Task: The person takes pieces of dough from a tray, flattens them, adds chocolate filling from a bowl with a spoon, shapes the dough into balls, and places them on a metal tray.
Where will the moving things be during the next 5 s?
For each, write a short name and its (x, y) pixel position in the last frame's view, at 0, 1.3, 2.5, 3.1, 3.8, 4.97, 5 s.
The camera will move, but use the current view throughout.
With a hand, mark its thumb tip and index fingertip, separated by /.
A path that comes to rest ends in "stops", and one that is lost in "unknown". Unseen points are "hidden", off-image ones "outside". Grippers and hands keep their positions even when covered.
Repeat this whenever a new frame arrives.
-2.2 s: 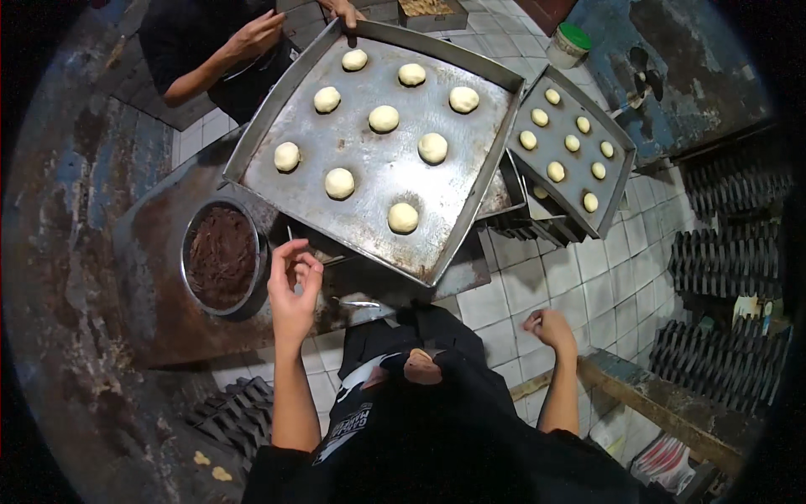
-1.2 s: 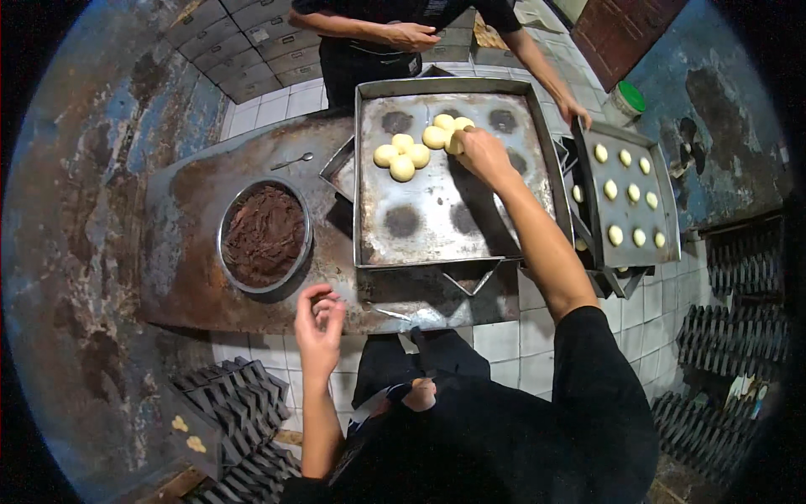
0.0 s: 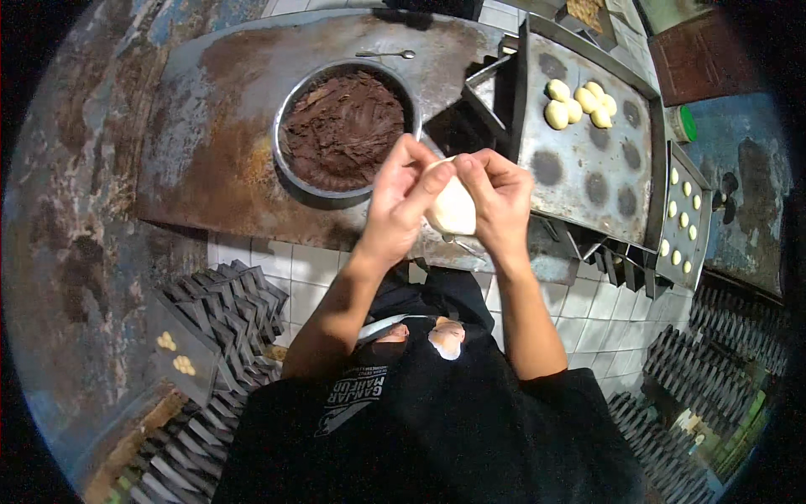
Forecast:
metal spoon: (463, 246) (367, 173) (392, 212) hidden hidden hidden hidden
pale dough ball: (451, 202) (317, 231) (334, 215) (370, 228) (365, 226) (338, 191) (346, 192)
left hand: (436, 160)/(431, 168) (322, 248)/(324, 227) (299, 193)/(343, 201) (348, 187)/(386, 215) (366, 212)/(379, 198) (358, 184)/(346, 158) (370, 196)/(360, 165)
right hand: (455, 163)/(445, 173) (398, 177)/(388, 170) (427, 238)/(411, 216) (379, 263)/(360, 206) (358, 243)/(338, 175) (352, 214)/(352, 178) (358, 208)/(361, 174)

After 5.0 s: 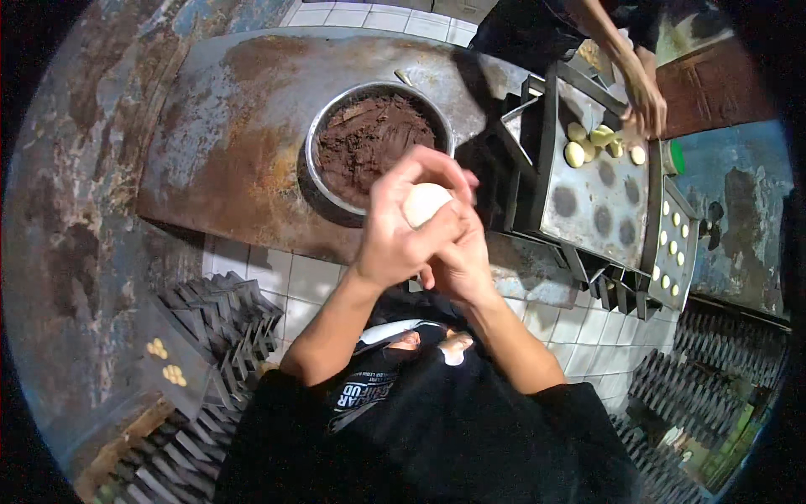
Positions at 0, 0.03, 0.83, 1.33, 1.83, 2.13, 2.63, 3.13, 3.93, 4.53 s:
pale dough ball: (427, 205) (435, 208) (535, 228) (553, 226) (566, 225) (572, 224) (574, 226) (572, 209) stops
pale dough ball: (574, 154) (574, 154) (574, 154) (574, 154) (574, 154) (574, 154) (574, 154) (574, 154) (559, 149) (467, 171)
left hand: (454, 202)/(444, 176) (467, 213)/(459, 185) (552, 238)/(544, 191) (541, 257)/(550, 194) (546, 267)/(559, 212) (548, 256)/(560, 209) (568, 235)/(574, 214) (578, 238)/(575, 220) (574, 223)/(573, 201) (445, 130)/(466, 143)
right hand: (428, 229)/(425, 195) (434, 224)/(433, 193) (527, 250)/(539, 207) (548, 214)/(550, 176) (573, 164)/(566, 148) (587, 191)/(576, 176) (575, 235)/(568, 216) (580, 195)/(575, 199) (568, 153)/(570, 152) (465, 194)/(470, 174)

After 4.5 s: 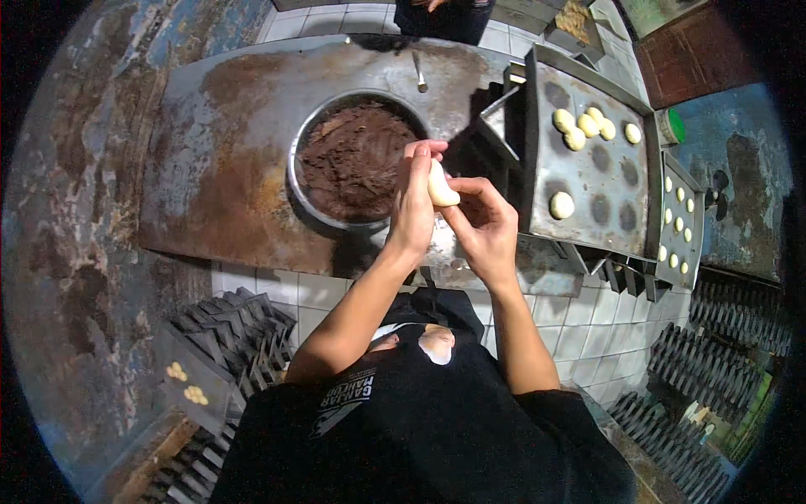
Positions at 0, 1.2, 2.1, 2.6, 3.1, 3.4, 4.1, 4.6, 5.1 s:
metal spoon: hidden (474, 269) (356, 212) (362, 216) (314, 219) (396, 244) hidden hidden hidden
pale dough ball: (441, 185) (367, 221) (269, 244) (269, 237) (280, 216) (286, 210) (325, 236) (310, 225) (329, 218)
left hand: (413, 144)/(438, 154) (378, 235)/(374, 205) (284, 249)/(274, 234) (287, 242)/(282, 231) (298, 224)/(289, 207) (301, 216)/(298, 209) (328, 265)/(342, 230) (303, 219)/(325, 206) (327, 209)/(340, 195)
right hand: (443, 208)/(446, 186) (478, 268)/(483, 263) (351, 214)/(345, 198) (362, 220)/(356, 205) (324, 246)/(298, 217) (394, 260)/(388, 248) (334, 242)/(338, 224) (312, 246)/(307, 207) (333, 238)/(330, 193)

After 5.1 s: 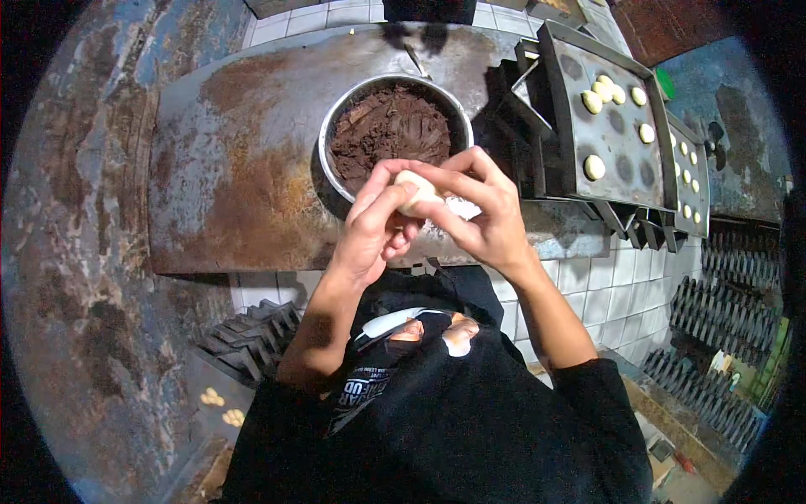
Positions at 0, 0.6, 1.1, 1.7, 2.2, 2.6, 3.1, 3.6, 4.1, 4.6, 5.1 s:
metal spoon: hidden hidden hidden (466, 235) (466, 235) (466, 235) (466, 235) (450, 238) (433, 240) (375, 178) (380, 199)
pale dough ball: (416, 192) (589, 200) (599, 184) (623, 169) stops
pale dough ball: (618, 94) (618, 94) (618, 94) (618, 94) (617, 92) (626, 135) (564, 150) (456, 206) (333, 239) (312, 246) (317, 233)
left hand: (412, 183)/(416, 169) (618, 219)/(608, 166) (616, 204)/(608, 158) (602, 190)/(607, 149) (600, 184)/(608, 152) (604, 173)/(599, 148) (547, 112)/(554, 145) (479, 213)/(472, 186) (345, 246)/(334, 234) (326, 245)/(320, 238) (341, 232)/(330, 225)
right hand: (424, 212)/(419, 164) (584, 201)/(571, 181) (623, 231)/(617, 200) (620, 177)/(620, 149) (620, 110)/(620, 88) (627, 141)/(621, 129) (563, 151)/(564, 146) (464, 156)/(461, 174) (452, 253)/(450, 243) (377, 192)/(370, 181) (396, 205)/(381, 198)

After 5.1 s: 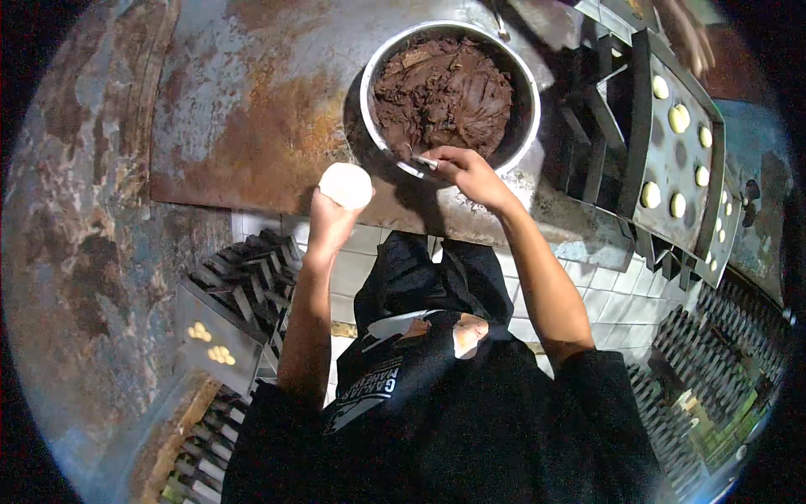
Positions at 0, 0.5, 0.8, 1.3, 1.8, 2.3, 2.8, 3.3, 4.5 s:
metal spoon: (423, 160) (466, 205) (490, 216) hidden hidden hidden (510, 231) stops
pale dough ball: (345, 186) (386, 168) (430, 194) (472, 227) (475, 228) (524, 232) (653, 247) (723, 283) (697, 225)
left hand: (374, 190)/(361, 179) (409, 174)/(403, 163) (442, 204)/(436, 190) (465, 254)/(473, 213) (453, 206)/(476, 184) (518, 226)/(515, 201) (641, 232)/(629, 203) (719, 296)/(730, 262) (686, 237)/(703, 190)
right hand: (442, 173)/(426, 159) (473, 230)/(473, 207) (486, 229)/(500, 200) (476, 224)/(476, 207) (471, 251)/(479, 192) (536, 249)/(564, 180) (644, 238)/(642, 215) (706, 279)/(703, 239) (689, 228)/(698, 207)

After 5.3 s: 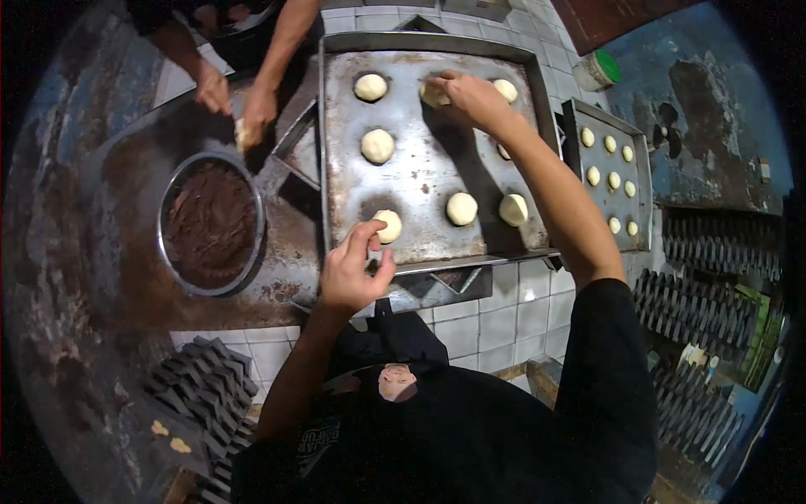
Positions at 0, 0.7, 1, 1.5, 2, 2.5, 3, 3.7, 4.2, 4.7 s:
metal spoon: (302, 306) (302, 306) (302, 306) (257, 293) (212, 278) (222, 273) (180, 303) hidden hidden (183, 361)
pale dough ball: (435, 92) (224, 261) (188, 299) (215, 327) (168, 319) (168, 313) (169, 307) (190, 334) (163, 330) (168, 329)
left hand: (386, 253)/(380, 226) (183, 237)/(226, 259) (146, 269)/(180, 280) (222, 334)/(209, 305) (175, 334)/(172, 312) (143, 319)/(166, 304) (138, 299)/(173, 292) (161, 300)/(204, 318) (168, 336)/(173, 314) (160, 333)/(172, 317)
right hand: (440, 102)/(428, 78) (223, 262)/(229, 255) (174, 257)/(182, 270) (297, 297)/(309, 287) (228, 284)/(217, 269) (232, 273)/(230, 266) (216, 317)/(185, 305) (197, 364)/(170, 311) (158, 345)/(158, 311) (170, 342)/(160, 323)

